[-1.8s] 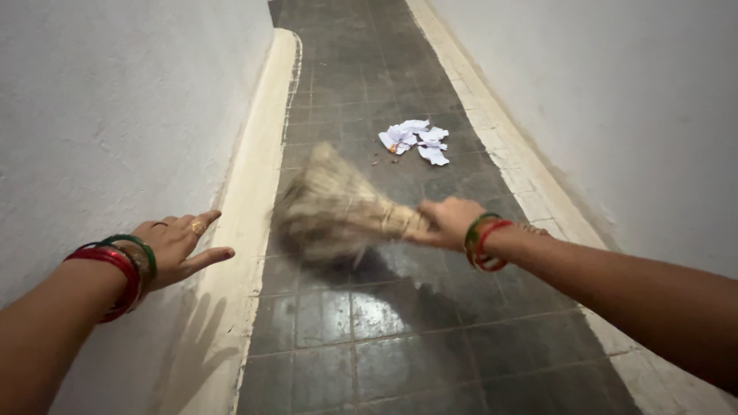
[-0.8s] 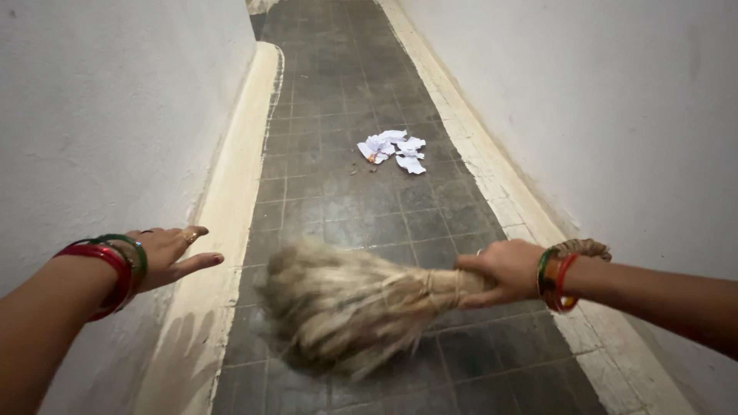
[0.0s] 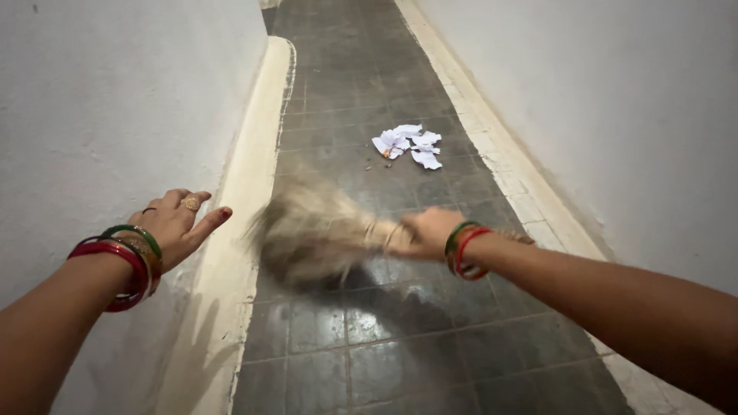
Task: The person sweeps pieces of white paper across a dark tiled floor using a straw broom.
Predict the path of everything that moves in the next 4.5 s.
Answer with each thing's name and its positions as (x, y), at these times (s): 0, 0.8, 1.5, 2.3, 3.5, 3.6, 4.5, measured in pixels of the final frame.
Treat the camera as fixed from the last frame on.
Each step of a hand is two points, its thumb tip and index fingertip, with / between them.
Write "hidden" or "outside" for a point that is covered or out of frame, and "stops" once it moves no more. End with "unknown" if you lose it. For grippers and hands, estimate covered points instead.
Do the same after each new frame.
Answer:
straw broom: (360, 235) (395, 188) (369, 271) (342, 270) (414, 244) (426, 217) (387, 278)
left hand: (224, 212)/(200, 197) (224, 222)/(208, 217) (182, 256)/(225, 236) (161, 266)/(233, 239) (233, 228)/(216, 201) (232, 220)/(214, 194) (218, 226)/(201, 203)
right hand: (385, 256)/(408, 239) (413, 217)/(434, 215) (421, 291)/(432, 270) (384, 288)/(399, 261) (461, 263)/(473, 241) (457, 238)/(473, 214) (434, 293)/(443, 275)

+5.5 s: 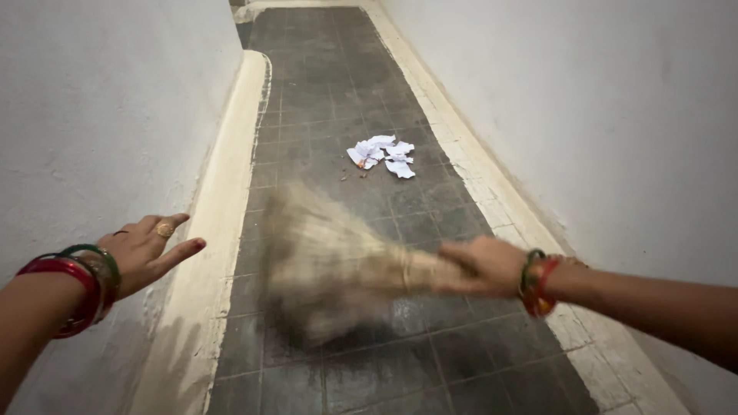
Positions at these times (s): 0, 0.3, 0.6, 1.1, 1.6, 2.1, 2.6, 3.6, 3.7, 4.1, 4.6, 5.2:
straw broom: (383, 266) (399, 230) (369, 296) (383, 255) (371, 224) (352, 199) (286, 189) (341, 230) (404, 297) (368, 229) (478, 355) (452, 298)
left hand: (198, 242)/(180, 220) (200, 246)/(192, 224) (196, 247)/(182, 228) (197, 246)/(182, 227) (204, 236)/(183, 201) (227, 207)/(189, 229) (301, 190)/(285, 200) (333, 261)/(322, 241) (376, 323)/(376, 304) (364, 261)/(344, 254) (445, 358)/(442, 335) (424, 295)/(414, 278)
right hand: (438, 288)/(446, 270) (430, 250)/(446, 231) (427, 306)/(434, 283) (431, 278)/(447, 261) (403, 247)/(419, 226) (361, 228)/(388, 226) (301, 253)/(317, 222) (461, 151)/(451, 128) (465, 153)/(456, 126) (476, 175)/(464, 148) (488, 174)/(472, 149) (496, 156)/(480, 133)

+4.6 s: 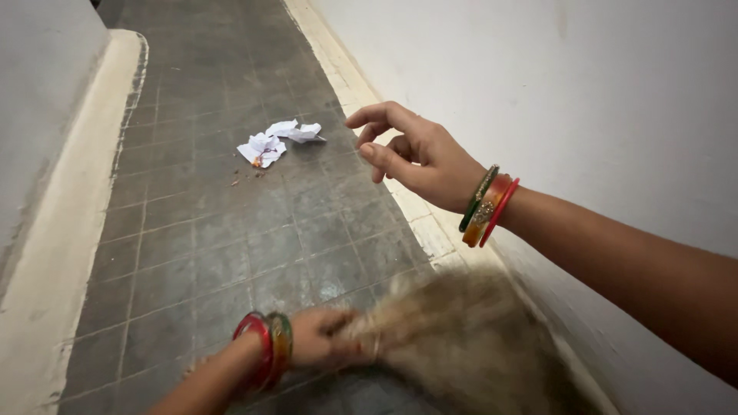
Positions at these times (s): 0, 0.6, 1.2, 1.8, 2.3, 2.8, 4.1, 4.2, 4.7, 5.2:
straw broom: (398, 338) (367, 285) (306, 240) (297, 186) (290, 123) (265, 231) (220, 284) (215, 296) (195, 237) (170, 157)
left hand: (363, 348)/(363, 324) (334, 287)/(329, 269) (288, 231)/(277, 231) (292, 195)/(286, 187) (306, 137)/(272, 136) (221, 243)/(219, 229) (174, 299)/(191, 283) (162, 310)/(175, 299) (139, 270)/(162, 258) (163, 191)/(173, 179)
right hand: (370, 153)/(353, 127) (374, 133)/(359, 108) (355, 69)/(344, 57) (405, 65)/(395, 55) (439, 87)/(430, 75) (314, 97)/(308, 76) (245, 152)/(237, 123) (237, 183)/(219, 147) (313, 216)/(274, 175) (273, 269)/(278, 232)

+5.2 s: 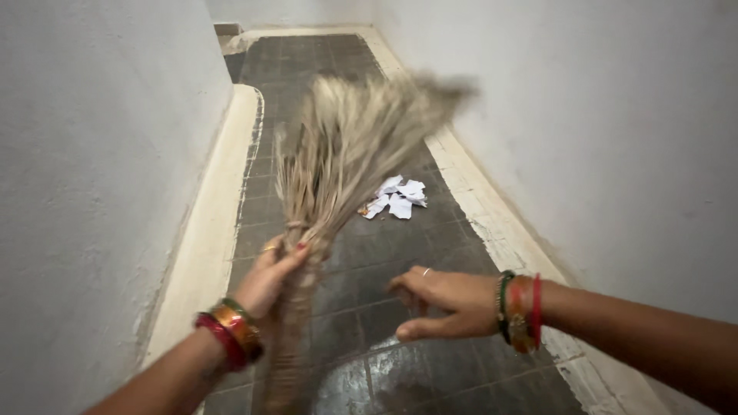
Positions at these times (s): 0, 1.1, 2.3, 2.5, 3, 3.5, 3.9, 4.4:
straw broom: (309, 219) (382, 266) (328, 283) (361, 235) (400, 252) (360, 300) (261, 320) (284, 267)
left hand: (303, 249)/(305, 236) (206, 274)/(195, 271) (185, 258)/(168, 244) (194, 265)/(172, 250) (216, 267)/(185, 247) (195, 247)/(166, 232) (182, 226)/(159, 220) (184, 237)/(162, 230)
right hand: (400, 336)/(394, 295) (426, 282)/(440, 272) (364, 300)/(383, 294) (384, 261)/(399, 262) (429, 269)/(446, 250) (402, 315)/(417, 294) (302, 332)/(323, 300) (321, 300)/(341, 278)

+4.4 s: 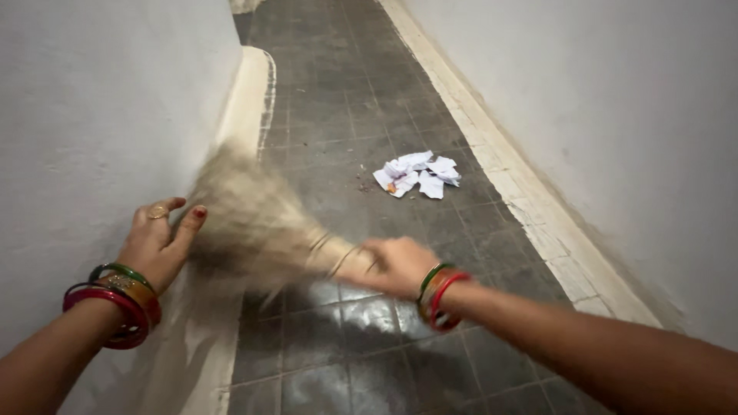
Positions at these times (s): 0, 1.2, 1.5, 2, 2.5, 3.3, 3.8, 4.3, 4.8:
straw broom: (302, 244) (390, 236) (448, 325) (375, 286) (358, 213) (330, 283) (374, 225) (360, 270) (350, 383)
left hand: (198, 211)/(176, 203) (262, 185)/(233, 166) (267, 211)/(241, 195) (236, 205)/(195, 184) (201, 209)/(160, 195) (189, 221)/(153, 207) (196, 223)/(162, 209) (210, 221)/(177, 205) (199, 223)/(163, 205)
right hand: (341, 280)/(361, 256) (439, 268)/(451, 249) (513, 336)/(503, 302) (431, 314)/(438, 283) (389, 247)/(412, 227) (378, 306)/(388, 283) (416, 258)/(432, 247) (397, 290)/(414, 270) (422, 398)/(411, 366)

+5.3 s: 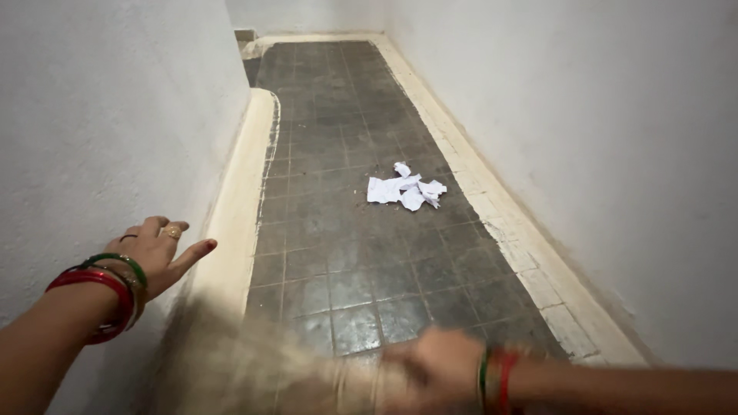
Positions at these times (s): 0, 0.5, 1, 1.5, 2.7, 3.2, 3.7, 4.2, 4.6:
straw broom: (323, 380) (369, 258) (360, 306) (388, 378) outside (378, 243) (370, 264) (345, 337) (309, 363)
left hand: (210, 242)/(178, 226) (210, 245)/(180, 228) (212, 250)/(182, 235) (215, 249)/(190, 235) (206, 261)/(182, 238) (206, 262)/(183, 243) (207, 280)/(188, 257) (191, 319)/(186, 292) (135, 273)/(167, 255)
right hand: (402, 392)/(387, 359) (402, 288)/(424, 277) (400, 327)/(420, 306) (449, 394)/(449, 362) outside/(386, 383) (414, 268)/(432, 265) (407, 284)/(427, 273) (391, 349)/(399, 318) (371, 380)/(372, 334)

